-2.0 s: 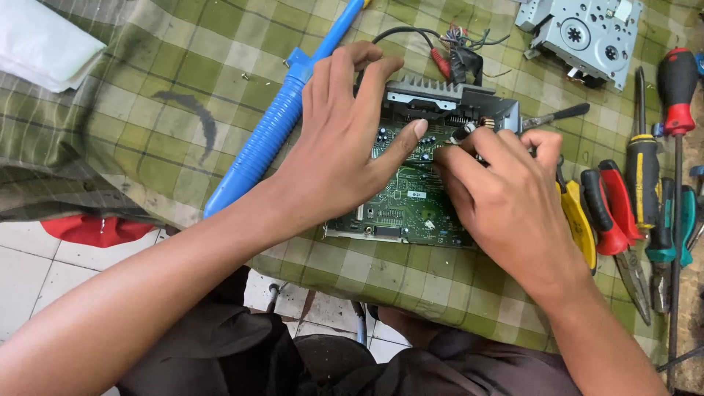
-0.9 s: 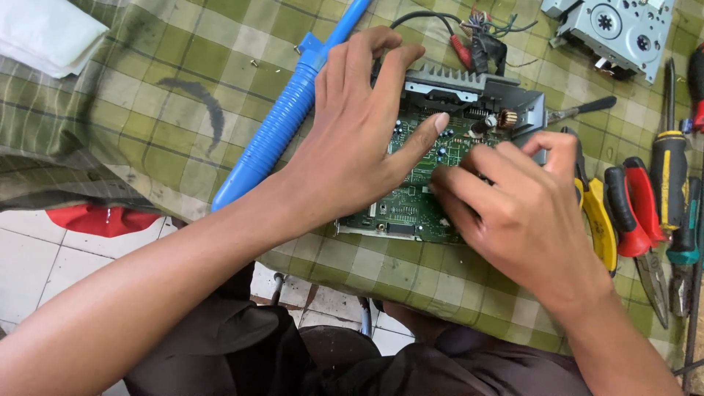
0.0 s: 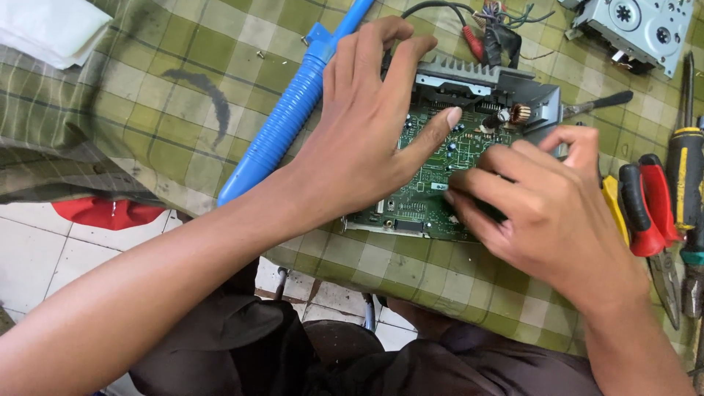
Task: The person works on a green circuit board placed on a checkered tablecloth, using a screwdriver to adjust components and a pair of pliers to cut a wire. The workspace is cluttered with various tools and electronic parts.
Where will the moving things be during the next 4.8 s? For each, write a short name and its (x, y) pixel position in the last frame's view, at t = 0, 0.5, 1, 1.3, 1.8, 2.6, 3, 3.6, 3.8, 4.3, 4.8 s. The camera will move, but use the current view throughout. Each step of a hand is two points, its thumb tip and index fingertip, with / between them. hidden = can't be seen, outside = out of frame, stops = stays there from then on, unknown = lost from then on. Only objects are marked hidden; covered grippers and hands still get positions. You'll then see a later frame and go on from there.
green-handled screwdriver: (506, 174) (515, 179) (515, 180) (514, 183) (515, 181) (511, 182) (510, 185) (505, 184) (501, 185) stops
right hand: (452, 188)/(463, 192) (460, 185)/(476, 194) (461, 187)/(484, 198) (460, 195)/(483, 199) (459, 184)/(494, 210) (459, 178)/(488, 213) (459, 179)/(492, 217) (447, 181)/(482, 211) (443, 181)/(473, 210) (444, 178)/(484, 219) (441, 177)/(477, 217)

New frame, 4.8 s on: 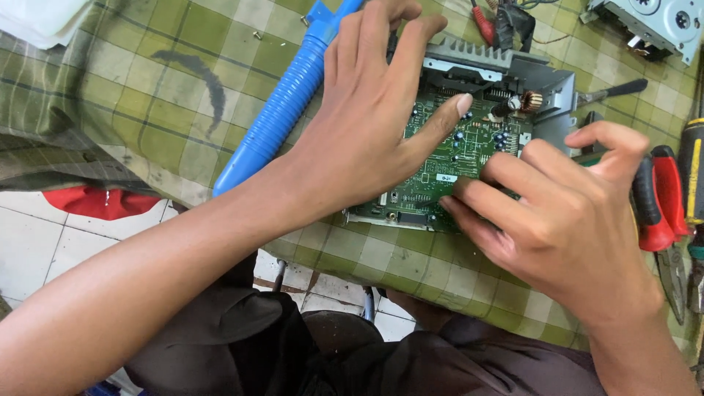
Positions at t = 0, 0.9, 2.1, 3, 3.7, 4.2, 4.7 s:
green-handled screwdriver: (510, 180) (509, 180) (583, 157) (564, 167) (570, 158) (561, 160) (553, 164)
right hand: (451, 168)/(488, 211) (448, 166)/(493, 215) (504, 158)/(541, 169) (484, 172)/(529, 188) (488, 157)/(532, 172) (477, 160)/(523, 177) (470, 173)/(515, 184)

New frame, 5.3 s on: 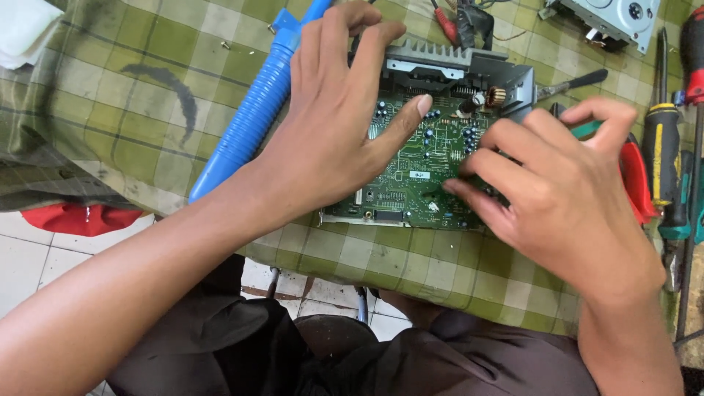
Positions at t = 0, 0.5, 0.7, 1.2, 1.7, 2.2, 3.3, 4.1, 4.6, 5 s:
green-handled screwdriver: (517, 160) (534, 152) (536, 151) (546, 143) (554, 133) (555, 129) (543, 132) (542, 130) (534, 131) (541, 132)
right hand: (447, 169)/(483, 179) (463, 160)/(499, 165) (462, 165)/(505, 174) (472, 156)/(511, 157) (477, 143)/(511, 135) (481, 136)/(516, 138) (475, 137)/(506, 143) (478, 135)/(491, 142) (473, 137)/(482, 142) (477, 135)/(492, 142)

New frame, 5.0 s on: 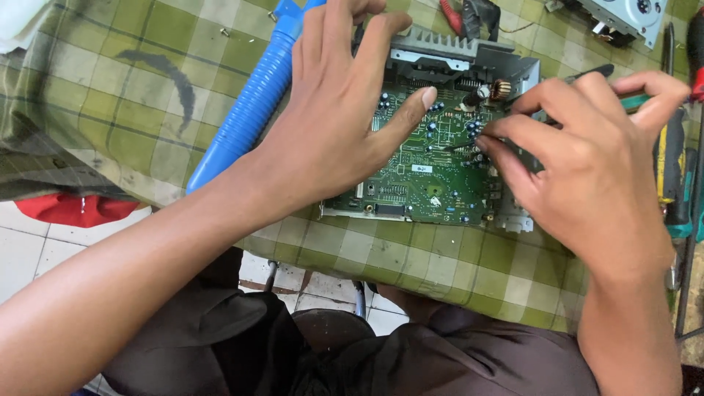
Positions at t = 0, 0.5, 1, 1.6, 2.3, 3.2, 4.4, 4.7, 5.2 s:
left hand: (430, 90)/(404, 34) (430, 88)/(404, 36) (428, 89)/(402, 37) (429, 88)/(402, 36) (433, 90)/(406, 36) (428, 91)/(403, 36) (429, 92)/(408, 6) (429, 89)/(412, 12) (431, 91)/(407, 3)
right hand: (481, 129)/(497, 136) (473, 135)/(491, 144) (479, 129)/(494, 140) (468, 131)/(489, 144) (476, 135)/(488, 148) (477, 131)/(493, 143) (490, 123)/(498, 144) (485, 123)/(500, 141) (480, 116)/(494, 141)

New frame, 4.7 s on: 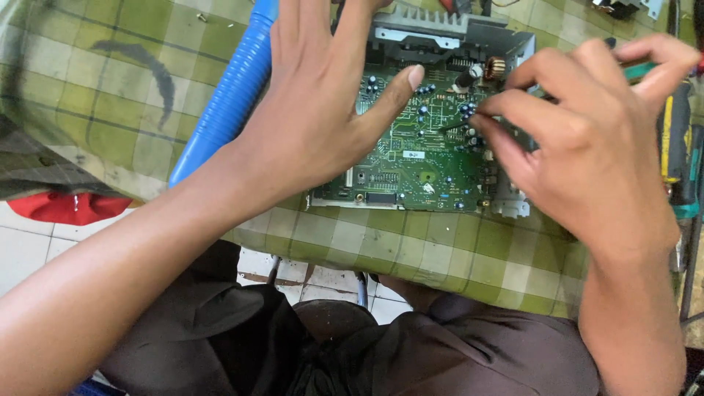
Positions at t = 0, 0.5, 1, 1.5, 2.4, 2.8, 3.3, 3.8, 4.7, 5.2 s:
green-handled screwdriver: (547, 99) (534, 100) (541, 97) (549, 94) (560, 90) (560, 91) (550, 90) (555, 89) (531, 146) (528, 152)
left hand: (416, 64)/outside (419, 67)/outside (417, 66)/outside (414, 67)/outside (419, 68)/(387, 8) (419, 67)/(387, 5) stops
right hand: (479, 102)/(495, 120) (473, 94)/(488, 121) (472, 101)/(490, 112) (477, 97)/(492, 107) (481, 92)/(500, 102) (481, 96)/(501, 103) (473, 99)/(492, 102) (477, 100)/(499, 94) (519, 135)/(509, 132) (528, 143)/(512, 145)

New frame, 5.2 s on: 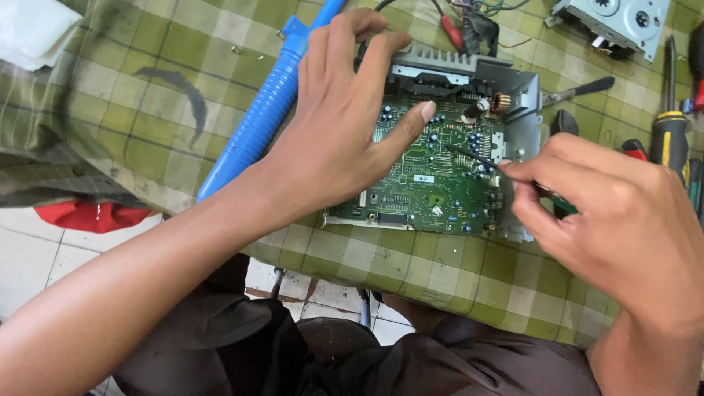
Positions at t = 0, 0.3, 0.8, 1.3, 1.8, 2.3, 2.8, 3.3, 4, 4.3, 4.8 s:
green-handled screwdriver: (528, 181) (525, 178) (527, 166) (522, 166) (526, 164) (522, 173) (516, 168) (515, 166) (510, 173) stops
right hand: (528, 174)/(514, 175) (527, 167)/(510, 171) (529, 156)/(514, 160) (522, 159)/(509, 158) (528, 155)/(510, 159) (518, 163)/(504, 164) (509, 159)/(493, 157) (507, 159)/(492, 154) (508, 154)/(489, 162) (504, 154)/(488, 162) (496, 154)/(485, 160)

